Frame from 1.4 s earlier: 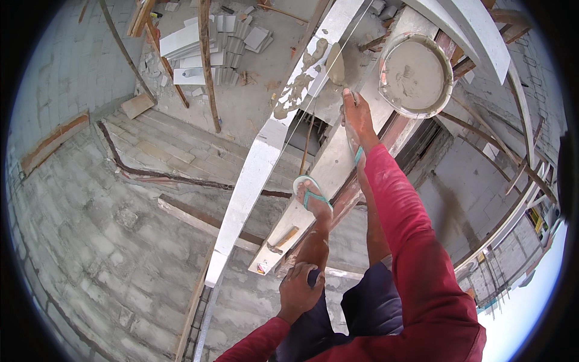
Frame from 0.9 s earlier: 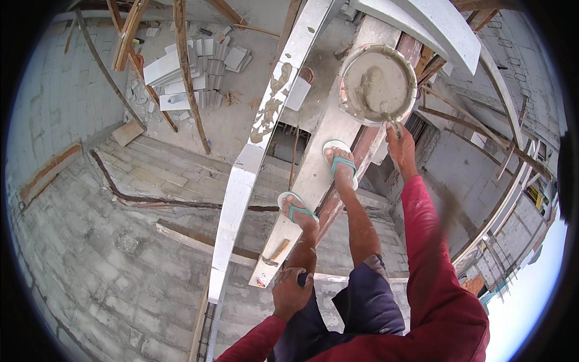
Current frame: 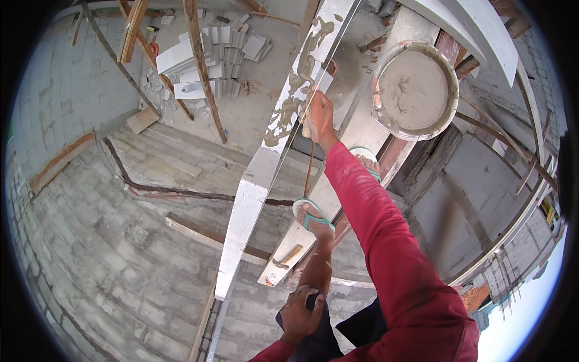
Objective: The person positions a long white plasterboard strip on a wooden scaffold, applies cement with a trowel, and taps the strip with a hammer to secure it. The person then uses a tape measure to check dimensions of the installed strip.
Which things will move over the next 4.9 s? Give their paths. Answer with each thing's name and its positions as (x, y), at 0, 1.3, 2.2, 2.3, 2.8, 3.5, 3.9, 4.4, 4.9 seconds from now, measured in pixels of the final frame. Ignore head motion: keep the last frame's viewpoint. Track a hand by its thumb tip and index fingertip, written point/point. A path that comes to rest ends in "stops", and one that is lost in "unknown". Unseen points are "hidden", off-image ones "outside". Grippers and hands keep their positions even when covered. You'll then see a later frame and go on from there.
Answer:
pointed trowel with wooden handle: (301, 89) (420, 115) (334, 44) (333, 41) (332, 42) (318, 82) (312, 87) (324, 58) (327, 87)
left hand: (322, 298)/(314, 291) (317, 297)/(311, 291) (308, 302)/(302, 294) (308, 300)/(302, 292) (310, 299)/(304, 291) (312, 301)/(307, 294) (312, 301)/(307, 294) (314, 301)/(309, 293) (317, 302)/(311, 294)
right hand: (315, 86)/(304, 96) (422, 144)/(430, 137) (313, 60)/(326, 57) (315, 62)/(327, 56) (331, 83)/(339, 66) (326, 128)/(331, 107) (330, 129)/(330, 109) (339, 99)/(339, 79) (345, 124)/(342, 102)

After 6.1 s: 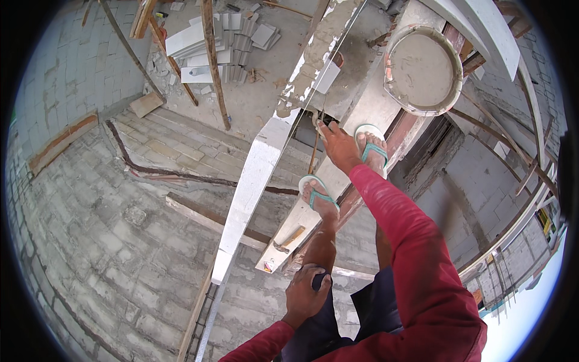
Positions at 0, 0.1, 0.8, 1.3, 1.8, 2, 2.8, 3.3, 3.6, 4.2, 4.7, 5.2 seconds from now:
pointed trowel with wooden handle: (306, 108) (295, 115) (300, 120) (386, 93) (416, 99) (352, 107) (314, 85) (405, 83) (420, 96) (299, 138) (286, 140) (304, 143)
right hand: (325, 141)/(319, 123) (322, 145)/(315, 128) (326, 152)/(321, 133) (388, 143)/(394, 126) (417, 134)/(418, 125) (357, 149)/(362, 135) (308, 116)/(318, 104) (398, 132)/(408, 116) (430, 124)/(433, 115) (327, 169)/(325, 154) (305, 172)/(304, 154) (326, 158)/(326, 153)

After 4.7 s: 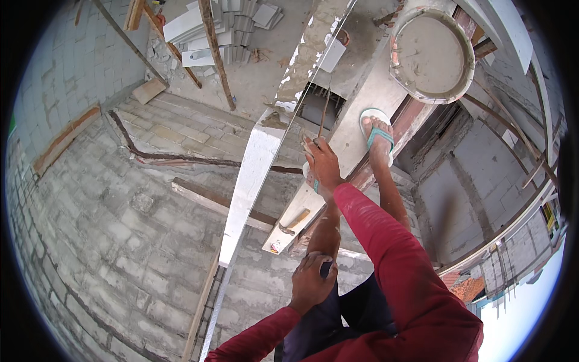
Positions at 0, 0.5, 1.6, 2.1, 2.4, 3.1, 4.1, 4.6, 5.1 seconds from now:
pointed trowel with wooden handle: (288, 125) (306, 127) (304, 116) (435, 66) (427, 84) outside (325, 31) (399, 91) (434, 71)
left hand: (335, 266)/(329, 260) (332, 267)/(326, 260) (333, 265)/(327, 257) (326, 258)/(319, 250) (326, 257)/(318, 249) (324, 255)/(317, 249) (315, 255)/(309, 248) (318, 253)/(311, 246) (316, 251)/(309, 242)
right hand: (308, 157)/(306, 139) (329, 143)/(330, 137) (334, 129)/(339, 136) (439, 95)/(449, 92) (428, 114)/(429, 111) (347, 2)/(333, 11) (326, 43)/(314, 58) (393, 131)/(395, 124) (427, 98)/(438, 90)

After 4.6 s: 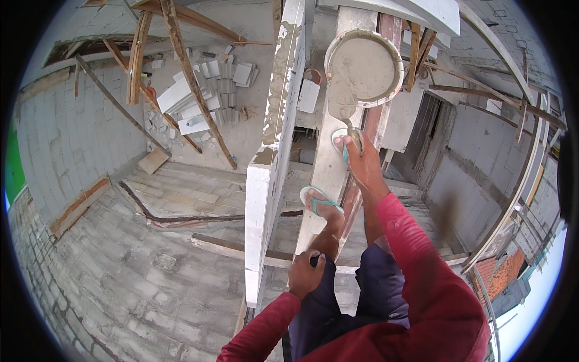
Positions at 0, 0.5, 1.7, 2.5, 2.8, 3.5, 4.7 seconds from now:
pointed trowel with wooden handle: (344, 107) (372, 79) (287, 32) (314, 46) (373, 79) (293, 30) (361, 101)
left hand: (323, 256)/(317, 254) (322, 256)/(316, 252) (326, 253)/(321, 253) (334, 253)/(328, 254) (334, 253)/(329, 253) (332, 254)/(326, 253) (319, 115)/(317, 112)
right hand: (348, 138)/(351, 133) (373, 103)/(382, 93) (287, 42)/(286, 47) (319, 72)/(324, 73) (379, 108)/(388, 100) (284, 48)/(292, 45) (414, 86)/(421, 82)

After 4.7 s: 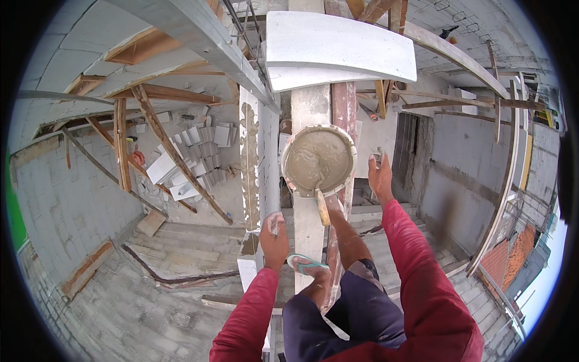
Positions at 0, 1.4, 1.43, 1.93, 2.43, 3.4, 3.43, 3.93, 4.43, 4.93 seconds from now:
long white block: (341, 51) (362, 65) (363, 64) (375, 85) (369, 267) (190, 182) (192, 178) (226, 172) (237, 173) (241, 167)
left hand: (283, 220)/(281, 215) (309, 59)/(299, 25) (308, 64)/(306, 29) (302, 86)/(322, 52) (262, 319)/(256, 287) (221, 265)/(194, 255) (224, 260)/(197, 249) (245, 236)/(222, 227) (253, 235)/(232, 227) (255, 234)/(234, 224)
right hand: (371, 158)/(379, 150) (419, 81)/(433, 84) (415, 82)/(432, 82) (433, 124)/(442, 103) (454, 239)/(460, 210) (166, 74)/(149, 85) (170, 71)/(154, 83) (213, 79)/(201, 82) (229, 84)/(220, 84) (241, 76)/(222, 79)

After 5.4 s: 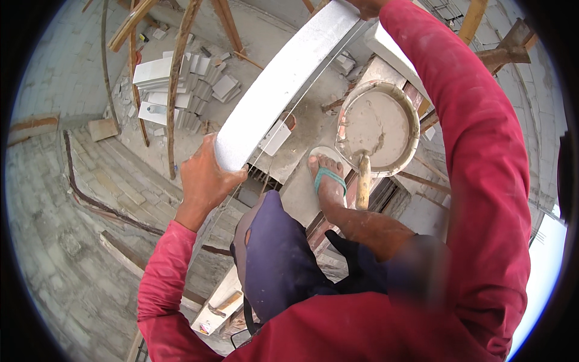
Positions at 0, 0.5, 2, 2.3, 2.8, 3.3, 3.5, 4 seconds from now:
long white block: (279, 80) (282, 83) (276, 93) (277, 93) (277, 93) (274, 92) (282, 96) (297, 90)
left hand: (242, 169)/(218, 135) (241, 172)/(219, 138) (230, 181)/(212, 146) (230, 182)/(214, 142) (229, 182)/(214, 142) (230, 181)/(215, 142) (230, 181)/(216, 143) (230, 181)/(217, 147)
right hand: (352, 11)/outside (346, 0)/outside (345, 4)/outside (345, 4)/outside (344, 5)/outside (346, 4)/outside outside (381, 94)/(388, 75)

